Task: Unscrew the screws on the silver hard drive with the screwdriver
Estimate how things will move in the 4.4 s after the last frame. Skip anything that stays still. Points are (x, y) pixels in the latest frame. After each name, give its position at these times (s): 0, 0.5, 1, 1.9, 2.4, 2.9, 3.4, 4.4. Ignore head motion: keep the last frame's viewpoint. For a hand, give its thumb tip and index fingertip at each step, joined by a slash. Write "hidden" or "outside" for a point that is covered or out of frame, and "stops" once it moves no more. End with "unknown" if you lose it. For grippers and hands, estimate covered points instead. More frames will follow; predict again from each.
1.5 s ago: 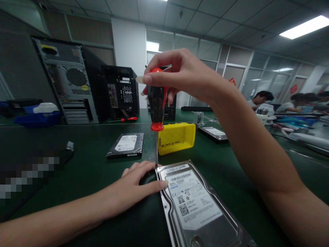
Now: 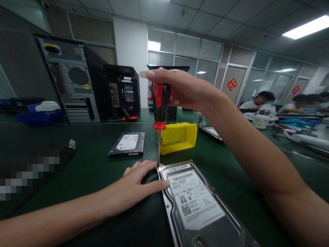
red and black screwdriver: (160, 110) (153, 110) (151, 110) (153, 111) (159, 111) stops
right hand: (145, 73)/(150, 89) (148, 72)/(142, 84) (149, 69)/(133, 75) (157, 68)/(136, 75) (147, 72)/(144, 91) (152, 72)/(134, 80) (151, 67)/(141, 80) (159, 69)/(127, 65)

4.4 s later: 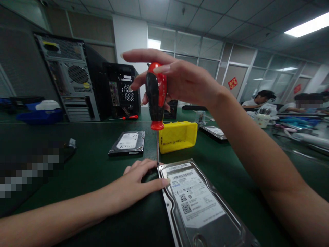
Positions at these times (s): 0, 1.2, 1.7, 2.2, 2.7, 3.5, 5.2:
right hand: (159, 66)/(126, 61) (153, 63)/(149, 85) (149, 73)/(147, 86) (142, 70)/(160, 85) (143, 69)/(144, 81) (148, 76)/(141, 71) unknown

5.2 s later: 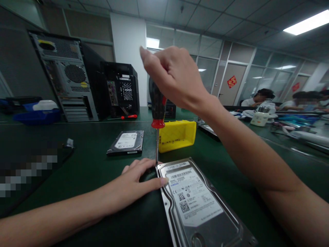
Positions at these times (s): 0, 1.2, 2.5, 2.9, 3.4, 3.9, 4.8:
red and black screwdriver: hidden (157, 109) (159, 109) (157, 109) (157, 108) (155, 109) (179, 102)

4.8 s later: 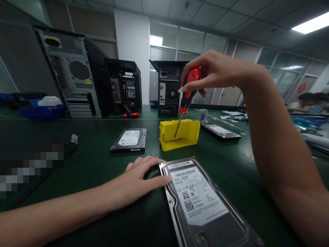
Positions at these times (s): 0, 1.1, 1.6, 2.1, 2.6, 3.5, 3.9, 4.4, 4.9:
red and black screwdriver: (187, 99) (177, 112) (183, 98) (196, 96) (200, 94) (205, 95) (203, 98) (215, 97) (240, 108)
left hand: (172, 177)/(168, 166) (173, 176)/(169, 166) (164, 175)/(161, 164) (164, 163)/(162, 154) (163, 157)/(162, 158) (164, 158)/(167, 162) (164, 157)/(167, 161) (165, 161)/(168, 165) (171, 198)/(179, 195)
right hand: (185, 94)/(184, 89) (180, 117)/(170, 112) (200, 96)/(181, 82) (216, 84)/(196, 72) (228, 87)/(199, 71) (236, 80)/(201, 69) (233, 86)/(200, 75) (237, 72)/(211, 70) (252, 72)/(239, 74)

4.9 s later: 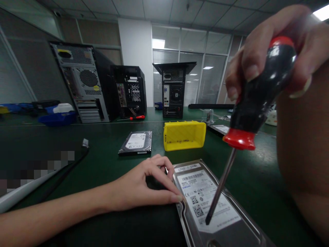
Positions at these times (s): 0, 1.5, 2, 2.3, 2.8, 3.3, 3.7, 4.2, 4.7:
red and black screwdriver: (251, 112) (245, 116) (219, 115) (213, 116) (213, 117) (213, 115) (212, 113) (193, 107) (192, 110)
silver hard drive: (208, 204) (208, 204) (208, 204) (208, 204) (208, 204) (209, 206) (199, 187) (194, 178) (194, 178)
left hand: (181, 203)/(188, 200) (172, 206)/(189, 197) (171, 194)/(181, 193) (172, 189)/(179, 190) (177, 241)/(191, 175) outside/(185, 155) outside/(177, 146) (179, 235)/(175, 139) (176, 165)/(166, 160)
right hand: (262, 73)/(248, 78) (262, 69)/(235, 79) (245, 98)/(210, 88) (244, 100)/(205, 92) (241, 104)/(204, 94) (242, 98)/(204, 89) (239, 97)/(200, 87) (208, 95)/(185, 89) (208, 95)/(184, 91)

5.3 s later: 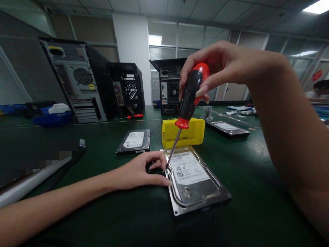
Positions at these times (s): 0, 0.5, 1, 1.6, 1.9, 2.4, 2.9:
left hand: (173, 185)/(162, 174) (171, 184)/(166, 168) (164, 158)/(166, 162) (165, 176)/(170, 168) (165, 173)/(168, 169) stops
right hand: (201, 95)/(180, 88) (204, 91)/(181, 87) (205, 91)/(181, 86) (205, 92)/(180, 87) (205, 93)/(180, 88) (205, 92)/(180, 89) (207, 92)/(180, 87)

